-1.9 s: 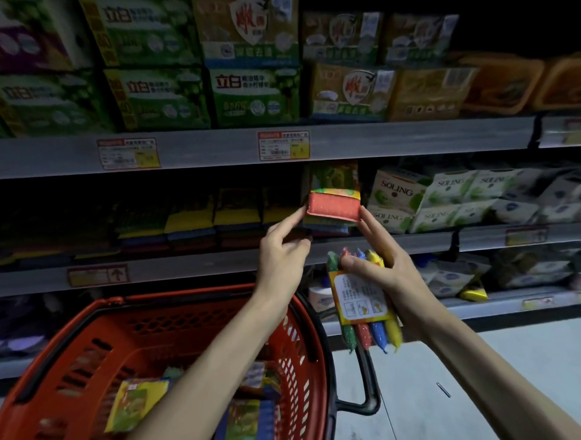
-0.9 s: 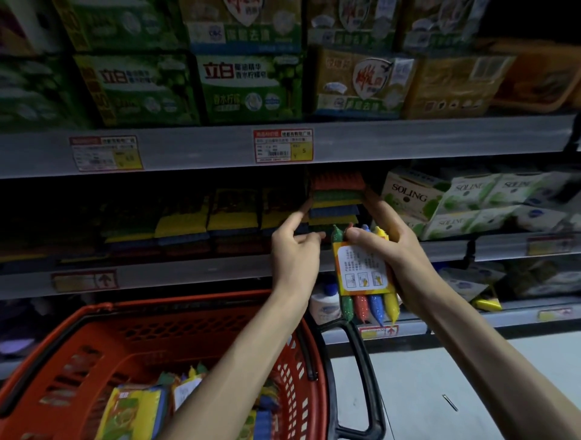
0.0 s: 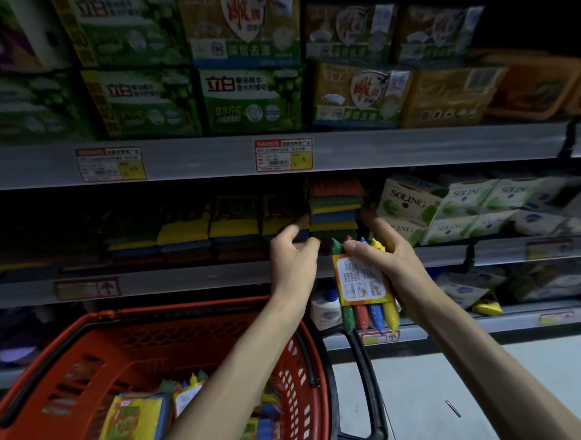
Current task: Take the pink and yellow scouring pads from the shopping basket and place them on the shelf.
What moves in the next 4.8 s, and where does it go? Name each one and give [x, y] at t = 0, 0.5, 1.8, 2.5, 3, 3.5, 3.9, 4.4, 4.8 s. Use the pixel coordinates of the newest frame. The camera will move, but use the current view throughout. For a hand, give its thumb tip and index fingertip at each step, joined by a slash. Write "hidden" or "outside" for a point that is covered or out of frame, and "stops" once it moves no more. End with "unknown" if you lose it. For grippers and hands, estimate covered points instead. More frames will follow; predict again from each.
yellow-topped scouring pad pack: [363, 283] [366, 283] [348, 315] [290, 325] [297, 306] [264, 252] [268, 236] [274, 213] [283, 205]
left hand: [315, 236]/[299, 218] [315, 239]/[319, 222] [341, 342]/[330, 286] [275, 283]/[297, 311] [267, 323]/[265, 286] [242, 269]/[233, 270] [243, 252]/[240, 242] [234, 240]/[242, 228] [249, 242]/[244, 221]
right hand: [347, 247]/[360, 210] [352, 245]/[360, 210] [348, 257]/[329, 241] [322, 316]/[315, 258] [335, 267]/[336, 245] [311, 295]/[299, 291] [285, 305]/[288, 260] [288, 280]/[297, 231] [303, 259]/[311, 214]

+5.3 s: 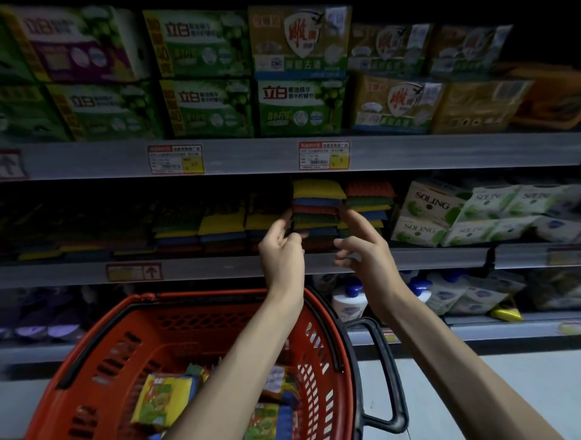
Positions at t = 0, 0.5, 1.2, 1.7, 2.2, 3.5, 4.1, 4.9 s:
left hand: [294, 238]/[289, 215] [290, 231]/[281, 222] [299, 231]/[297, 229] [296, 230]/[298, 229] [295, 228]/[294, 226] [310, 239]/[284, 216] [310, 236]/[282, 214] [306, 261]/[299, 236]
right hand: [335, 244]/[340, 207] [371, 237]/[369, 228] [388, 218]/[391, 217] [387, 218]/[391, 215] [387, 221]/[391, 218] [370, 234]/[395, 211] [373, 239]/[385, 211] [361, 250]/[382, 228]

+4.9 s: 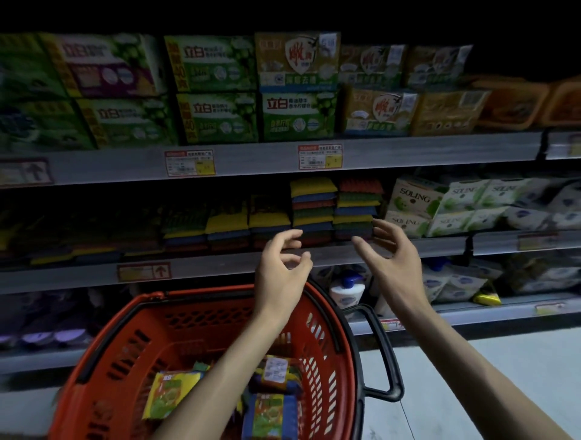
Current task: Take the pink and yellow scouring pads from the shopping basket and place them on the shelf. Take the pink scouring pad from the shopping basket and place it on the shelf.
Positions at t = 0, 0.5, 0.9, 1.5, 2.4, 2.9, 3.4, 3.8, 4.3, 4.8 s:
pink-topped scouring pad pack: [224, 377] [224, 377] [224, 377] [224, 377] [266, 364] [214, 382] [177, 377] [177, 370] [174, 370] [181, 334]
pink-topped scouring pad pack: [277, 373] [277, 373] [277, 373] [277, 373] [277, 373] [277, 373] [277, 373] [271, 383] [275, 385] [264, 316]
left hand: [307, 250]/[300, 229] [242, 321]/[242, 274] [151, 409]/[163, 354] [130, 429]/[139, 388] [145, 419]/[154, 388] [200, 430]/[201, 347] [166, 405]/[154, 354] [167, 403]/[157, 359] [159, 381]/[142, 358] [154, 337]/[162, 329]
right hand: [355, 238]/[373, 219] [278, 331]/[290, 270] [239, 402]/[253, 340] outside/[259, 388] [242, 372]/[275, 344] [221, 399]/[215, 352] [259, 394]/[272, 354] [259, 405]/[271, 359] [239, 401]/[260, 378] [228, 321]/[221, 336]

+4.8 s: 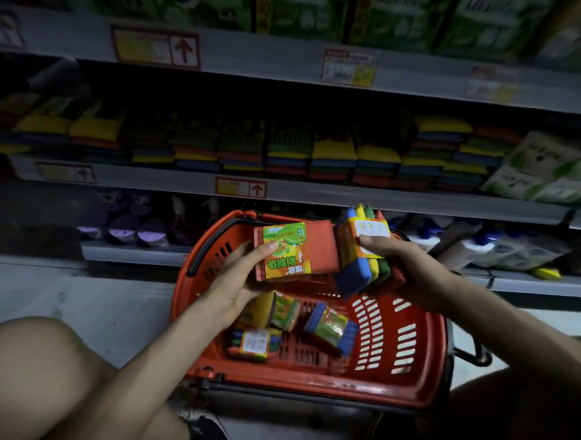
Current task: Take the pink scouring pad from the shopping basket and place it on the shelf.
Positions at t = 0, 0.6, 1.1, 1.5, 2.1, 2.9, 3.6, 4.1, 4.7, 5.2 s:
pink-topped scouring pad pack: [294, 250] [300, 247] [302, 248] [301, 217] [332, 184] [328, 179] [350, 156] [364, 144] [382, 151] [390, 132]
pink-topped scouring pad pack: [367, 249] [365, 239] [365, 238] [376, 238] [397, 246] [382, 254] [385, 248] [388, 253] [395, 263] [402, 224]
left hand: [276, 248]/[277, 243] [293, 235]/[284, 228] [300, 230]/[287, 225] [294, 215]/[279, 204] [334, 165]/[309, 153] [332, 150]/[302, 157] [371, 174]/[312, 144] [357, 166]/[332, 159] [369, 165]/[354, 158] [379, 140]/[364, 145]
right hand: [362, 245]/[353, 257] [357, 235]/[352, 223] [365, 213]/[352, 217] [376, 225]/[389, 193] [389, 218]/[401, 210] [374, 239]/[373, 173] [394, 221]/[386, 171] [399, 220]/[391, 164] [393, 225]/[397, 175] [411, 183]/[414, 138]

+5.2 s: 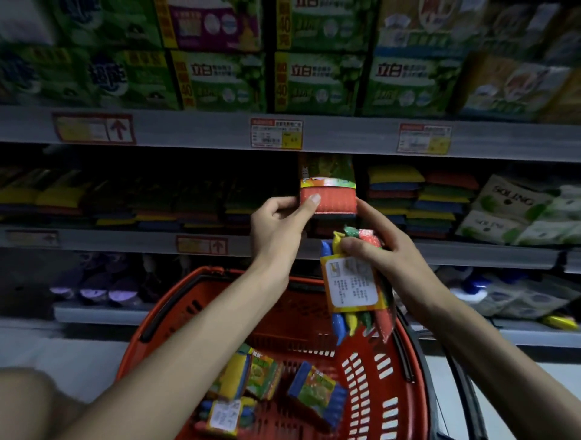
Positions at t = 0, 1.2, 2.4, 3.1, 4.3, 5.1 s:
pink-topped scouring pad pack: [328, 189] [340, 185] stops
pink-topped scouring pad pack: [354, 283] [352, 254] [360, 253] [353, 257] [313, 231] [309, 228]
left hand: [317, 197]/[305, 202] [319, 204]/[316, 201] [324, 203]/[320, 202] [324, 200]/[325, 200] [307, 218]/[288, 210] [285, 209]/[278, 209]
right hand: [344, 243]/[350, 195] [347, 215]/[368, 188] [356, 210]/[378, 186] [346, 218]/[351, 207] [326, 241]/[323, 230] [335, 220]/[333, 222]

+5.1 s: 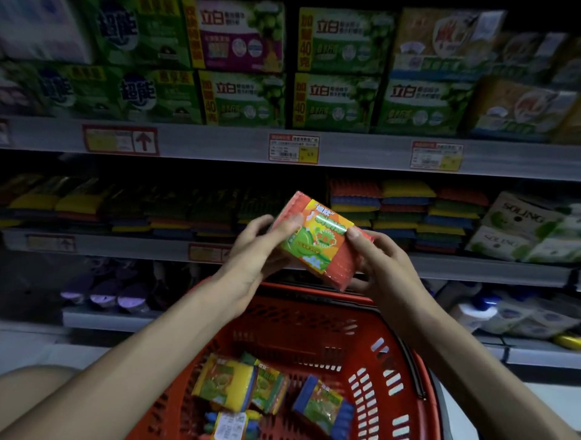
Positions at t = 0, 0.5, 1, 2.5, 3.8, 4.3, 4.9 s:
pink-topped scouring pad pack: [322, 239] [297, 225] [292, 201] [300, 199] stops
left hand: [302, 221]/[292, 220] [303, 248]/[273, 230] [281, 223]/[267, 214] [282, 223]/[290, 206] [276, 218]/[277, 218] [278, 219]/[278, 219] [276, 223]/[279, 229]
right hand: [349, 233]/[346, 235] [326, 229]/[328, 237] [314, 230]/[315, 219] [315, 226]/[326, 201] [319, 219]/[319, 224] [326, 222]/[323, 227] [354, 222]/[355, 223]

